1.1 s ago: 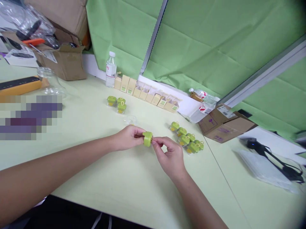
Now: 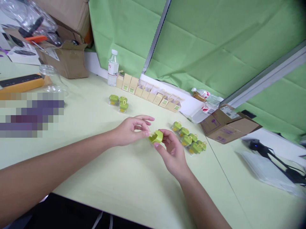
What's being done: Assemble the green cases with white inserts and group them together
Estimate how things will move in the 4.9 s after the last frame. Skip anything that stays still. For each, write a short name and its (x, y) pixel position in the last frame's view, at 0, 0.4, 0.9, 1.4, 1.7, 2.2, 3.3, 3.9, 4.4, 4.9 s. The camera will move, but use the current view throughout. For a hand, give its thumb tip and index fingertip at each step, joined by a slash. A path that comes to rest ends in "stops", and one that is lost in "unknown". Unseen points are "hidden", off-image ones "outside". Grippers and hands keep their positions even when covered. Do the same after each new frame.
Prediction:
green case lid: (156, 137) (150, 135) (147, 135) stops
white insert: hidden hidden (154, 139) (156, 139) (158, 137) (157, 142) (159, 144) (159, 143) (160, 135) (155, 135)
clear plastic case base: hidden hidden hidden (134, 120) (138, 125) (139, 126) (137, 124) stops
left hand: (151, 133)/(149, 135) (140, 133)/(139, 135) (137, 133)/(139, 128) (130, 126)/(138, 118) (134, 128)/(142, 123) (137, 129)/(143, 125) (134, 118)/(136, 110) (135, 119)/(138, 111) (143, 139)/(155, 132) (147, 143)/(156, 128)
right hand: (156, 141)/(159, 132) (152, 142)/(155, 131) (151, 142)/(153, 132) (156, 141)/(156, 135) (157, 140)/(158, 133) (156, 142)/(156, 134) (169, 133)/(170, 131) (159, 147)/(157, 140) (159, 137)/(162, 130) (156, 142)/(155, 130)

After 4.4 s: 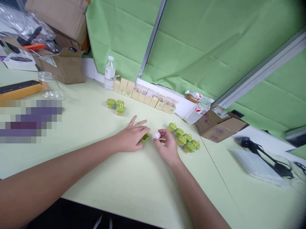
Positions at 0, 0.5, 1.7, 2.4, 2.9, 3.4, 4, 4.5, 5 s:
green case lid: (144, 137) (143, 138) (148, 139) (146, 137) (146, 136) (146, 136) (146, 136) (146, 134) (137, 119)
white insert: (156, 135) (151, 136) (148, 139) (149, 139) (148, 137) (148, 138) (149, 138) (157, 134) (156, 142)
left hand: (140, 141)/(151, 133) (144, 144)/(152, 129) (144, 143)/(156, 134) (144, 142)/(153, 136) (145, 141)/(153, 136) (145, 141)/(154, 134) (144, 141)/(153, 132) (144, 140)/(152, 130) (136, 126)/(141, 116)
right hand: (155, 138)/(158, 131) (153, 142)/(151, 131) (148, 144)/(150, 135) (149, 144)/(152, 137) (149, 144)/(151, 134) (150, 143)/(150, 135) (151, 143)/(151, 135) (156, 140)/(161, 132) (151, 144)/(148, 138)

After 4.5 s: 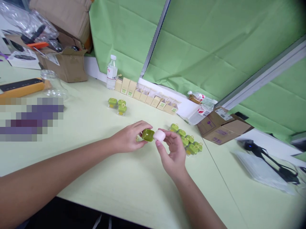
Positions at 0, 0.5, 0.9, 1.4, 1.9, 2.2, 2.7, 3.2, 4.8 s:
green case lid: (148, 135) (138, 120) (139, 122) (140, 124) stops
white insert: (159, 135) (157, 143) (143, 140) (145, 138) (144, 138) (159, 135) (159, 139) (155, 143) (153, 144)
small yellowish loop handle: hidden (136, 137) hidden hidden hidden (155, 134) hidden hidden (150, 155)
left hand: (145, 141)/(153, 131) (138, 127)/(143, 116) (138, 128)/(145, 118) (138, 129)/(145, 120) (139, 130)/(145, 120) (138, 128)/(143, 118) (139, 130)/(143, 121) stops
right hand: (158, 141)/(163, 133) (152, 145)/(149, 138) (138, 148)/(133, 142) (143, 145)/(137, 139) (143, 141)/(140, 133) (164, 131)/(159, 129) (155, 141)/(157, 134) (155, 149)/(151, 138) unknown

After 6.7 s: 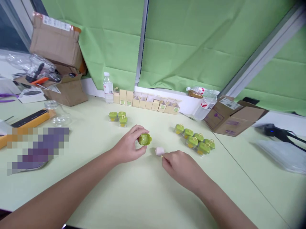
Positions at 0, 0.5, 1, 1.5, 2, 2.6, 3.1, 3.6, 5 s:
green case lid: (144, 139) (150, 146) (154, 154) (154, 157) (154, 156) (155, 152) (156, 151) (158, 153) (144, 137)
small yellowish loop handle: (162, 156) (167, 142) hidden hidden hidden hidden hidden hidden hidden
left hand: (144, 146)/(150, 134) (148, 153)/(157, 139) (153, 162)/(161, 147) (152, 166)/(162, 153) (152, 164)/(160, 152) (153, 159)/(158, 147) (154, 160)/(160, 148) (154, 161)/(161, 151) (148, 142)/(150, 130)
right hand: (167, 158)/(170, 170) (168, 147)/(164, 141) (161, 155)/(156, 157) (160, 156)/(160, 165) (159, 157)/(154, 161) (163, 153)/(160, 148) (156, 150)/(158, 152) (156, 151)/(160, 153) (160, 155)/(157, 143)

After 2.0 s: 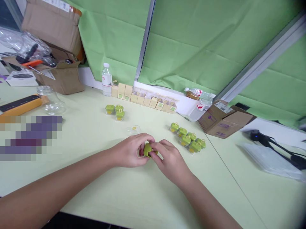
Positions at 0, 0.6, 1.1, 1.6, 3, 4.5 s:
green case lid: (149, 150) (150, 146) (151, 146) (153, 147) (140, 131) (145, 144)
left hand: (146, 157)/(155, 146) (148, 153)/(153, 142) (148, 153)/(155, 143) (148, 155)/(156, 145) (144, 136)/(147, 125) (149, 155)/(153, 139)
right hand: (153, 151)/(148, 154) (158, 147)/(156, 142) (152, 144)/(152, 147) (151, 145)/(155, 148) (154, 149)/(153, 139) (151, 148)/(149, 139)

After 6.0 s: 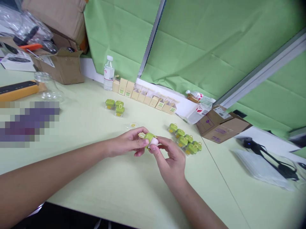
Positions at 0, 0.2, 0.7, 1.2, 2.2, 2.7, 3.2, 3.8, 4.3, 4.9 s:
green case lid: (149, 139) (149, 138) (150, 138) (149, 139) (145, 137) (134, 112) (134, 122) (134, 124) (133, 129) (133, 132)
white insert: (153, 142) (153, 142) (154, 143) (153, 144) (149, 142) (135, 117) hidden hidden hidden hidden
clear plastic case base: (132, 127) (132, 127) (132, 127) (132, 127) (132, 127) (132, 127) (132, 127) (135, 132) (134, 136) (134, 139)
small yellowish loop handle: (142, 135) (142, 135) (143, 135) (142, 136) (140, 133) (127, 110) (134, 121) (134, 123) (134, 127) (134, 130)
left hand: (151, 140)/(149, 141) (151, 139)/(149, 141) (150, 139)/(150, 141) (150, 140)/(149, 142) (146, 135)/(150, 142) (136, 114)/(134, 118) (138, 130)/(136, 121) (138, 130)/(136, 126) (137, 134)/(133, 131) (136, 137)/(129, 135)
right hand: (153, 147)/(153, 141) (153, 148)/(154, 141) (154, 149)/(156, 140) (152, 149)/(153, 142) (150, 147)/(154, 136) (151, 143)/(152, 140) (149, 144)/(150, 142) (148, 145)/(148, 143) (147, 146)/(147, 143) (147, 147)/(146, 144)

